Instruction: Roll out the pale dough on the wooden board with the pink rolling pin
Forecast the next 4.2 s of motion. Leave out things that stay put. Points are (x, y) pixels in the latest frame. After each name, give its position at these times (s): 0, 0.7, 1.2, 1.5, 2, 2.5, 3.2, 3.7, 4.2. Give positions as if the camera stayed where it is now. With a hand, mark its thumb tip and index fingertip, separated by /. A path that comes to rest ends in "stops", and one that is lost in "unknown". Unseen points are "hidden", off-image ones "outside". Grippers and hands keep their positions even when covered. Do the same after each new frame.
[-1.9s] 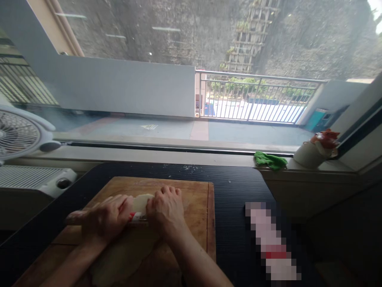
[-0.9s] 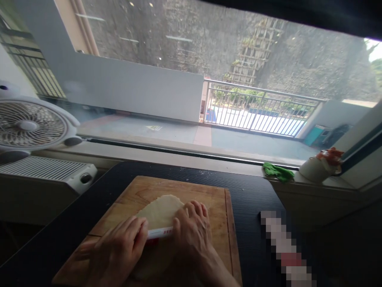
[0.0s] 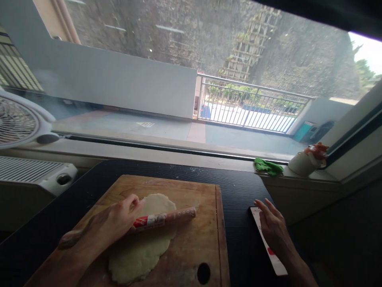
pink rolling pin: hidden hidden (135, 229) (135, 236) (134, 236) (130, 236) (125, 241) (118, 227) (123, 231)
right hand: (261, 213)/(255, 201) (281, 247)/(277, 234) (203, 214)/(196, 202) (217, 207)/(210, 197) (153, 203)/(153, 196) (149, 202)/(149, 196) (146, 205)/(148, 194) (136, 186)/(141, 177) (139, 196)/(141, 188)

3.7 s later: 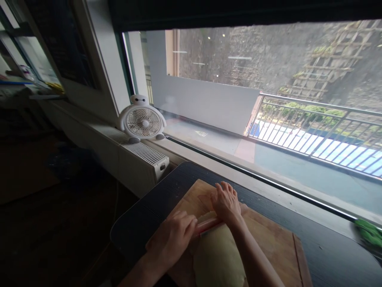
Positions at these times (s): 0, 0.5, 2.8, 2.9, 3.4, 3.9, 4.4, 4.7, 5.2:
pink rolling pin: (203, 226) (207, 233) (225, 235) (231, 228) (226, 237) (234, 229) (234, 231) (238, 229) (231, 234)
left hand: (195, 222)/(196, 228) (197, 243)/(205, 229) (214, 216)/(220, 209) (221, 199)/(223, 195) (217, 211)/(216, 199) (243, 192)/(240, 190) (237, 200)/(232, 195) (249, 195)/(242, 194) (228, 208)/(226, 198)
right hand: (215, 193)/(216, 185) (218, 205)/(217, 196) unknown

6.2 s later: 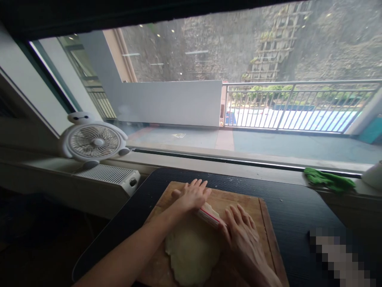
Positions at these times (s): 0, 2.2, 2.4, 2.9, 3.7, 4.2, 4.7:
pink rolling pin: (208, 216) (199, 241) (212, 225) (210, 232) (212, 231) (223, 216) (196, 233)
left hand: (210, 190)/(208, 182) (196, 229)/(203, 210) (221, 203)/(220, 192) (213, 212)/(216, 200) (219, 208)/(220, 197) (238, 187)/(235, 178) (188, 207)/(189, 197)
right hand: (225, 225)/(225, 212) (224, 266)/(220, 248) (232, 251)/(230, 233) (234, 262)/(230, 243) (238, 264)/(236, 245) (250, 254)/(248, 237) (227, 268)/(226, 251)

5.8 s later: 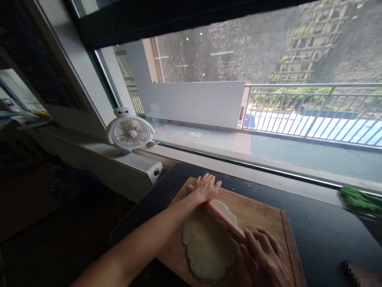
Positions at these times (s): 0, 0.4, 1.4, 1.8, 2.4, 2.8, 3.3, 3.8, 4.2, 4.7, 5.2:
pink rolling pin: (220, 217) (197, 240) (183, 225) (187, 240) (184, 233) (185, 236) (190, 241) (180, 223) (195, 247) (184, 234) (218, 208)
left hand: (220, 183)/(215, 179) (177, 235)/(183, 216) (171, 231)/(176, 220) (175, 253)/(179, 234) (172, 247)/(177, 229) (174, 247)/(178, 231) (176, 262)/(181, 237) (167, 239)/(172, 225) (178, 266)/(186, 242) (170, 248)/(178, 229) (220, 182)/(217, 183)
right hand: (245, 250)/(246, 232) (225, 253)/(223, 240) (196, 185)/(200, 177) (208, 211)/(210, 195) (192, 194)/(195, 182) (200, 197)/(201, 186) (205, 211)/(206, 197) (184, 184)/(190, 177) (214, 220)/(216, 203) (200, 201)/(201, 192) (242, 208)/(239, 203)

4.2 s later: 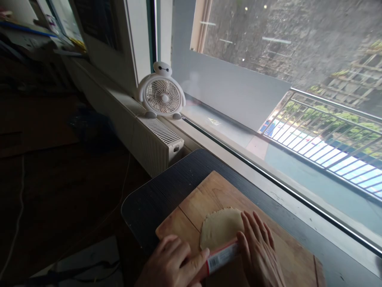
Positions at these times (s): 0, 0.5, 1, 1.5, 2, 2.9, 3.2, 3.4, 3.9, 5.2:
pink rolling pin: (215, 260) (207, 241) (243, 221) (241, 224) (239, 228) (253, 243) (262, 236) (253, 243) (263, 235) (260, 235)
left hand: (195, 276)/(210, 252) (192, 252)/(204, 233) (253, 193)/(245, 190) (248, 207)/(244, 204) (240, 219)/(245, 209) (266, 223)/(262, 218) (281, 217)/(274, 214) (259, 225)/(259, 218) (282, 221)/(279, 214) (286, 220)/(272, 210)
right hand: (241, 236)/(243, 215) (230, 207)/(229, 195) (278, 237)/(270, 227) (272, 221)/(270, 212) (267, 231)/(267, 217) outside/(271, 277) outside/(291, 282) outside outside/(290, 285) outside/(292, 278)

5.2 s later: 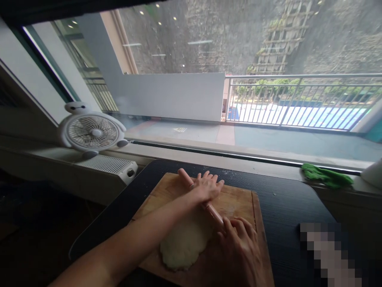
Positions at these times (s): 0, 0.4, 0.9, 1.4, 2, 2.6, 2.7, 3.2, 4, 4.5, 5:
pink rolling pin: (205, 203) (197, 213) (201, 198) (194, 207) (181, 219) (191, 214) (184, 217) (188, 209) (155, 215) (160, 227) (160, 229)
left hand: (224, 181)/(219, 179) (206, 193)/(207, 186) (215, 170)/(211, 167) (195, 184)/(195, 178) (171, 207)/(177, 194) (196, 181)/(195, 174) (187, 189)/(188, 182) (191, 181)/(188, 178) (147, 224)/(151, 210) (149, 238)/(156, 219) (149, 243)/(155, 222)
right hand: (224, 234)/(224, 218) (220, 248)/(213, 230) (222, 232)/(222, 217) (212, 236)/(213, 223) (205, 251)/(202, 234) (203, 238)/(203, 223) (199, 245)/(199, 228) (207, 228)/(206, 222) (166, 181)/(170, 178) (179, 202)/(181, 190) (177, 203)/(177, 190)

